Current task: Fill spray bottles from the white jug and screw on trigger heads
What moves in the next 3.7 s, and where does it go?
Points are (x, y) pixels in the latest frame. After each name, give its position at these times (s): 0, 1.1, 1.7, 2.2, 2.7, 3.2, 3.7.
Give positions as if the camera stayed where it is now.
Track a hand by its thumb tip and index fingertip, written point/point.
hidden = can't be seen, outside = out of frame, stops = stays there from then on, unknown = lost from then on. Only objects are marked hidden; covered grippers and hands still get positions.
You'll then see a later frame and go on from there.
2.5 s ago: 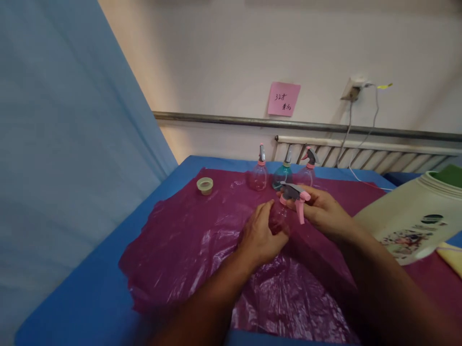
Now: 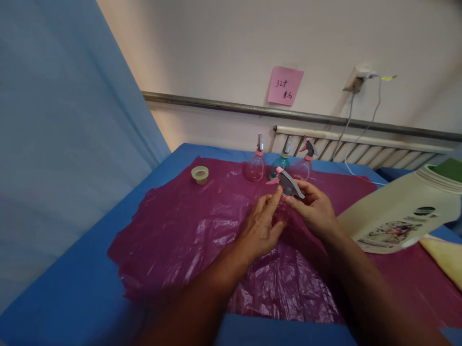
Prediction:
gray and pink trigger spray head: (287, 185) (288, 185) (287, 182) (279, 179) stops
left hand: (284, 222)/(284, 188) (283, 224)/(281, 187) (282, 224)/(272, 187) (276, 217)/(267, 189) (273, 214)/(262, 187) (273, 206)/(257, 182) (240, 211)/(235, 189)
right hand: (284, 197)/(287, 183) (280, 201)/(288, 185) (281, 199)/(290, 189) (315, 187)/(305, 182) (307, 189)/(297, 186) (316, 187)/(301, 185) (314, 182)/(316, 165)

